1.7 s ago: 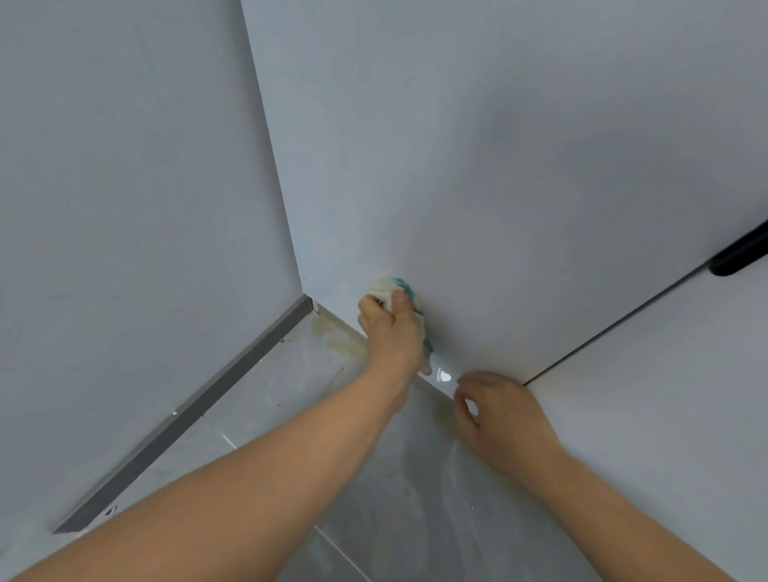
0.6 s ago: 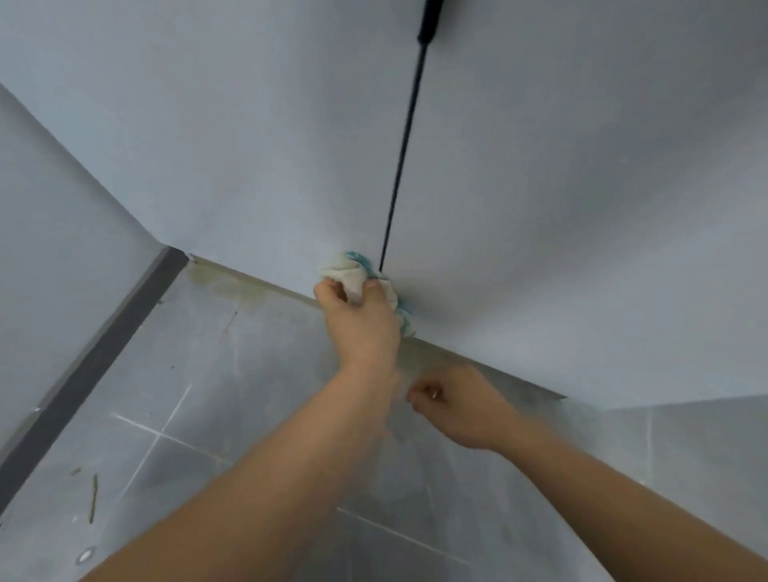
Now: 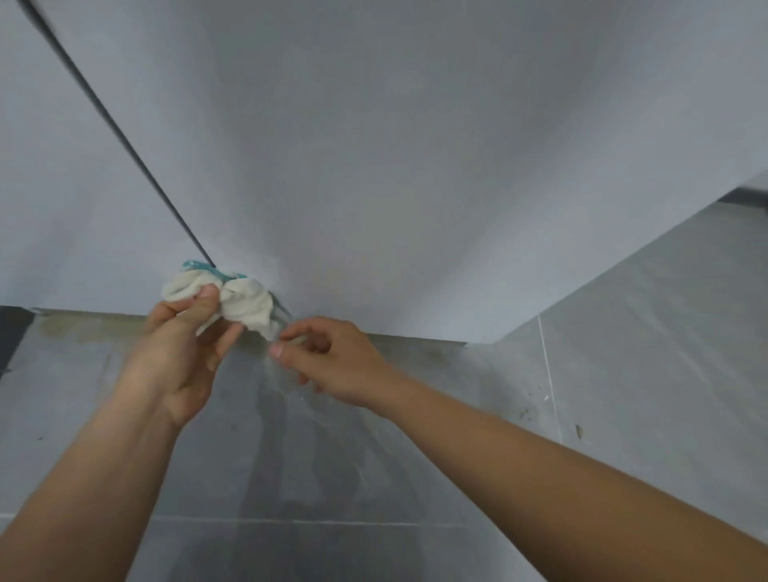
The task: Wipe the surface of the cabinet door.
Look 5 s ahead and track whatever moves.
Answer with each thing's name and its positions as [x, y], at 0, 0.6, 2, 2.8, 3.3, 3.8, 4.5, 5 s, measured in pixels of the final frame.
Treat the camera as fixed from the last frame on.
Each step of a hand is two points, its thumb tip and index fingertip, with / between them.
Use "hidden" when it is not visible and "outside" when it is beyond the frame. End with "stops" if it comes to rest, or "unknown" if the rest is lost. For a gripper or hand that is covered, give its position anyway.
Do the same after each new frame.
white cleaning cloth with teal trim: [230, 296] [242, 288] [356, 313] [218, 187] hidden hidden hidden hidden
left hand: [220, 288]/[214, 276] [144, 293]/[170, 304] [210, 298]/[225, 299] [227, 318]/[238, 304] unknown
right hand: [271, 347]/[279, 344] [236, 288]/[250, 321] [353, 321]/[383, 355] [237, 171]/[293, 242] unknown

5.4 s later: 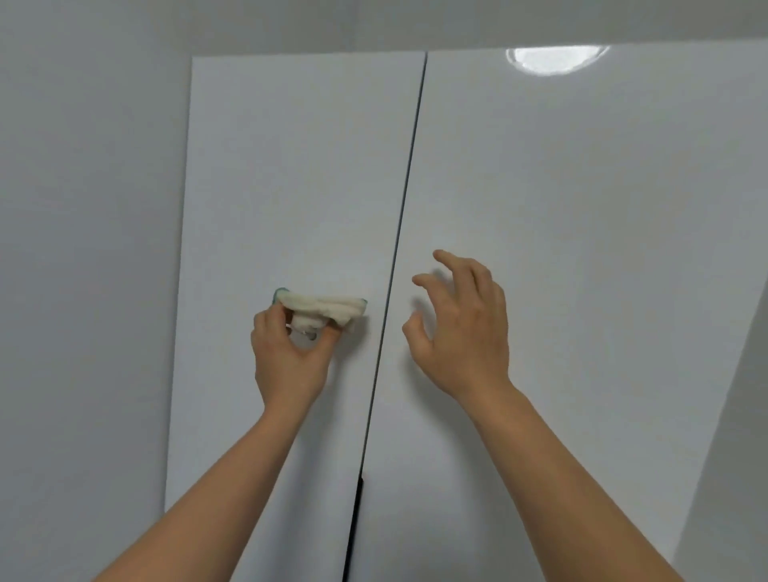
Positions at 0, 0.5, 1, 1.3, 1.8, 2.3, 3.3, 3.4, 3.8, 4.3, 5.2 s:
white cleaning cloth with teal trim: [319, 312] [319, 264] [341, 157] [338, 136] [284, 370] [249, 125] [230, 145] [228, 160] [253, 402] [247, 388] [310, 333]
left hand: [339, 320]/[303, 310] [328, 286]/[320, 261] [353, 192]/[344, 153] [352, 170]/[343, 134] [293, 391]/[289, 366] [262, 150]/[244, 117] [243, 171]/[224, 140] [242, 188]/[219, 157] [250, 420]/[258, 398] [254, 406]/[250, 384] [302, 361]/[306, 332]
right hand: [421, 313]/[423, 283] [387, 262]/[400, 209] [392, 257]/[403, 205] [391, 257]/[403, 205] [387, 260]/[407, 208] [380, 257]/[394, 207] [362, 254]/[386, 208] [362, 254]/[385, 206] [367, 255]/[387, 207] [357, 294]/[379, 244] [367, 416]/[366, 365]

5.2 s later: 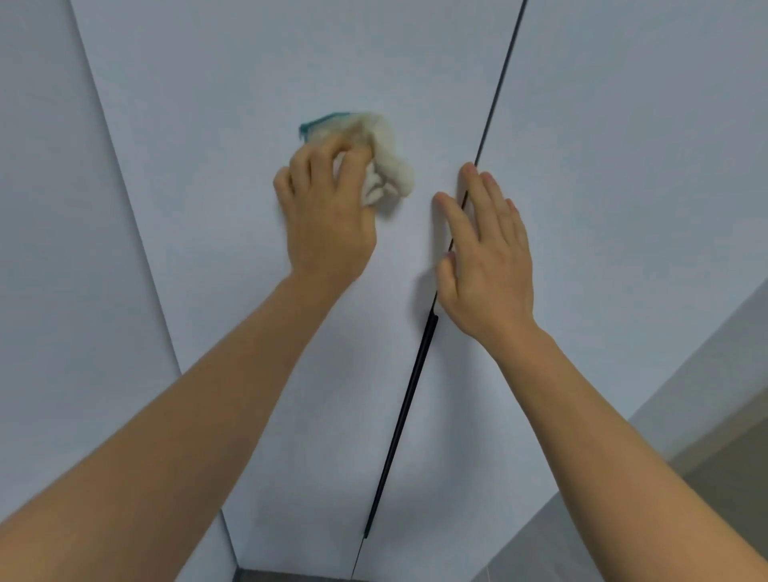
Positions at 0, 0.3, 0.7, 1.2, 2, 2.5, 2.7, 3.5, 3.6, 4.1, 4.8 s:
white cleaning cloth with teal trim: [364, 152] [411, 259] [421, 240] [385, 368] [583, 175] [449, 324] [465, 309] [431, 373] [425, 384] [408, 376] [324, 566]
left hand: [357, 195]/[358, 151] [417, 283]/[413, 262] [417, 250]/[418, 236] [368, 396]/[382, 372] [372, 304]/[352, 250] [351, 316]/[338, 246] [350, 317]/[336, 246] [340, 457]/[335, 405] [340, 459]/[334, 408] [334, 463]/[328, 417] outside/[277, 576]
right hand: [461, 254]/[452, 191] [502, 281]/[484, 232] [519, 317]/[499, 268] [489, 378]/[473, 351] [586, 215]/[593, 172] [456, 342]/[449, 328] [480, 324]/[469, 315] [426, 389]/[433, 385] [422, 405]/[429, 399] [410, 398]/[416, 392] outside/[333, 572]

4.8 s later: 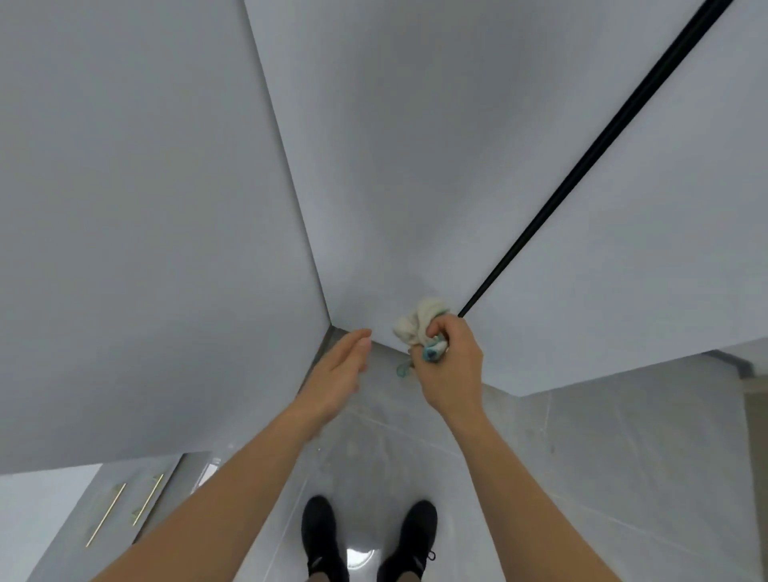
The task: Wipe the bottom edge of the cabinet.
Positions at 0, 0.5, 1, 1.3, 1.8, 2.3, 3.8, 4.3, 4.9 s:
white cleaning cloth with teal trim: [421, 332] [381, 422] [382, 391] [377, 372] [378, 370] [373, 373] [415, 367] [453, 390] [454, 385]
left hand: [364, 338]/[371, 328] [376, 418]/[379, 407] [378, 388]/[380, 381] [371, 367]/[369, 364] [380, 358]/[379, 360] [375, 368]/[378, 361] [417, 376]/[413, 368] [450, 394]/[455, 386] [432, 393]/[435, 383]
right hand: [419, 356]/[431, 339] [382, 426]/[382, 414] [384, 389]/[386, 383] [380, 370]/[384, 367] [385, 368]/[383, 364] [399, 361]/[387, 370] [443, 402]/[439, 405] [450, 405]/[456, 387] [457, 398]/[455, 385]

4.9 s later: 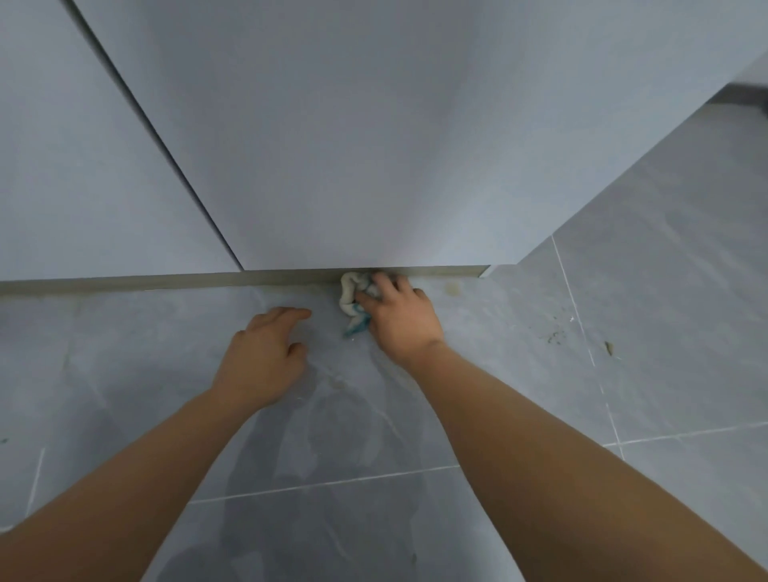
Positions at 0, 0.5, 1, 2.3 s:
white cleaning cloth with teal trim: [359, 300] [463, 287] [347, 314] hidden
left hand: [301, 342]/[305, 314] [292, 352]/[302, 322] [215, 316]/[231, 282] unknown
right hand: [376, 325]/[362, 300] [463, 309]/[469, 298] [351, 305]/[337, 316] unknown

